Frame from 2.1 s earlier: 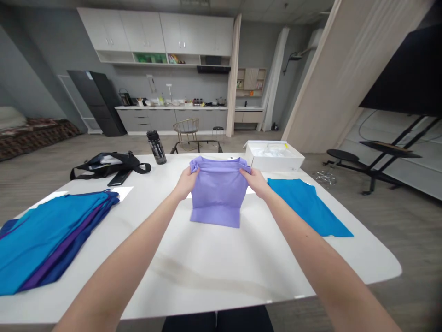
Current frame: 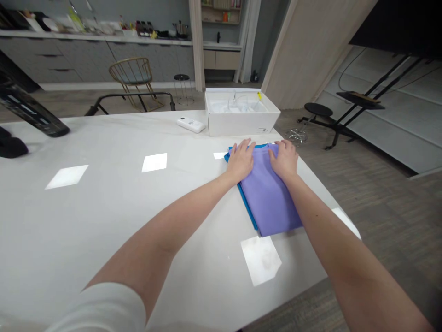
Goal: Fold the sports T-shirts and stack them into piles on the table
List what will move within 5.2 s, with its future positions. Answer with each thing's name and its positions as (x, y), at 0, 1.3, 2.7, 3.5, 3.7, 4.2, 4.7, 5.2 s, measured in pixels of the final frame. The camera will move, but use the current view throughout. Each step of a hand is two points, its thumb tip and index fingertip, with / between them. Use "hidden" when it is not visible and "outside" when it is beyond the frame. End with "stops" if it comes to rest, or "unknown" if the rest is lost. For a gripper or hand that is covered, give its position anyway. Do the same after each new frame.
lavender T-shirt: (271, 192) (274, 182) stops
left hand: (251, 156)/(255, 143) (58, 238)/(74, 226) outside outside/(26, 281) outside/(38, 308) outside outside outside
right hand: (270, 149)/(275, 142) (81, 230)/(91, 229) (32, 251)/(25, 254) (48, 220)/(90, 209) (72, 189)/(113, 195) (154, 188)/(169, 172) outside/(28, 200) (64, 213)/(86, 182)

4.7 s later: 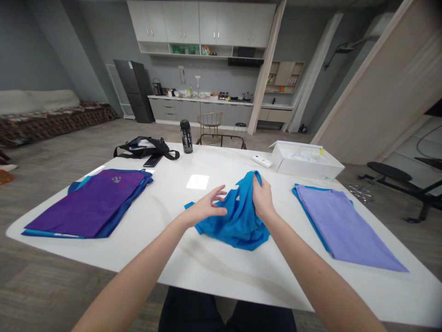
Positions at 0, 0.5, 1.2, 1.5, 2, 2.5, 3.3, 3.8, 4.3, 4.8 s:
blue T-shirt with white PEAK logo: (236, 219) (237, 213) (242, 214) (243, 211) (244, 212) (240, 218) (228, 227) (239, 268) (245, 220) (225, 221)
left hand: (230, 213)/(228, 187) (219, 185)/(216, 191) (236, 210)/(237, 210) (219, 186)/(221, 185) (214, 198)/(217, 199) (225, 184)/(228, 183) (212, 202)/(212, 192) (187, 183)/(195, 180) (157, 35)/(156, 80) (207, 153)/(202, 156)
right hand: (253, 172)/(248, 182) (249, 191)/(251, 181) (249, 179)/(245, 184) (258, 189)/(256, 184) (273, 191)/(275, 191) (245, 211)/(237, 190) (258, 207)/(261, 205) (292, 186)/(297, 182) unknown

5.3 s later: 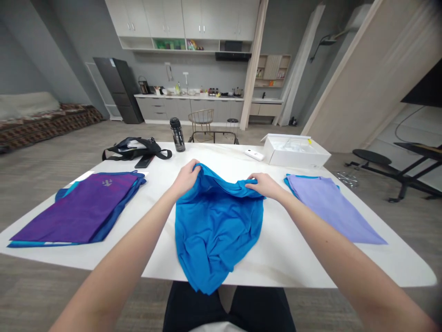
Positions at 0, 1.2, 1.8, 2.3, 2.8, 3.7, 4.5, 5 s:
blue T-shirt with white PEAK logo: (218, 224) (224, 232) (221, 225) (220, 226) (221, 225) (222, 219) stops
left hand: (199, 166)/(201, 168) (201, 159)/(195, 161) (204, 159)/(205, 158) (184, 168)/(179, 169) (175, 166)/(170, 170) (214, 160)/(209, 157) (178, 170)/(173, 171) (171, 164)/(170, 164)
right hand: (246, 184)/(248, 183) (242, 157)/(245, 158) (238, 157)/(241, 158) (256, 171)/(260, 174) (264, 169)/(268, 171) (229, 160)/(233, 157) (264, 169)/(267, 170) (270, 166)/(271, 167)

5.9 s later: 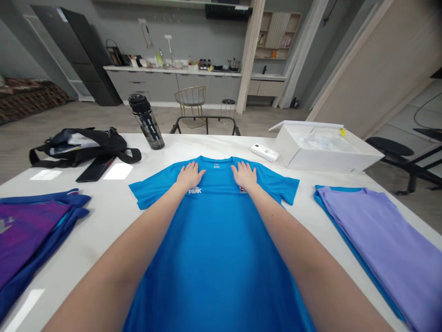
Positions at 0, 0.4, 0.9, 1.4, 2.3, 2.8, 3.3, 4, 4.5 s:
blue T-shirt with white PEAK logo: (217, 238) (217, 238) (217, 238) (221, 238) (221, 242) (224, 258) (224, 266) (225, 293) (225, 289)
left hand: (203, 169)/(198, 163) (205, 161)/(199, 155) (203, 194)/(199, 182) (147, 199)/(143, 189) (150, 177)/(153, 172) (196, 249)/(194, 225) outside outside outside
right hand: (233, 164)/(239, 162) (229, 159)/(236, 153) (249, 186)/(253, 178) (280, 193)/(281, 187) (288, 184)/(287, 176) (261, 232)/(262, 214) outside outside outside

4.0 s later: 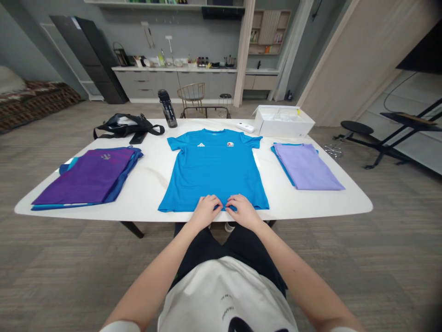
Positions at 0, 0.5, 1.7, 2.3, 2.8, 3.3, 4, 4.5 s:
left hand: (222, 205)/(222, 208) (218, 204)/(217, 198) (165, 203)/(166, 200) (160, 210)/(163, 209) (160, 208)/(159, 211) (159, 213)/(162, 212) (173, 153)/(174, 149) (184, 136)/(179, 139)
right hand: (227, 208)/(226, 207) (240, 199)/(236, 195) (274, 202)/(269, 197) (276, 205)/(269, 201) (276, 205)/(271, 202) (274, 208)/(269, 208) (244, 166)/(243, 167) (254, 135)/(254, 134)

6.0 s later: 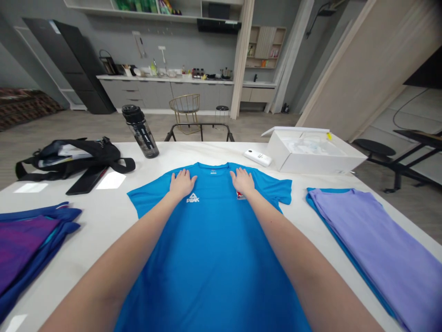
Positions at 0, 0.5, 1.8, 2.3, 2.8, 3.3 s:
blue T-shirt with white PEAK logo: (215, 247) (215, 247) (216, 231) (216, 233) (219, 243) (219, 243)
left hand: (196, 176)/(190, 172) (197, 168)/(192, 163) (195, 160)/(196, 159) (201, 169)/(201, 163) (171, 180)/(171, 174) (185, 192)/(188, 182)
right hand: (231, 171)/(236, 169) (229, 164)/(233, 160) (234, 162)/(233, 160) (229, 162)/(230, 159) (263, 173)/(264, 173) (241, 183)/(245, 174)

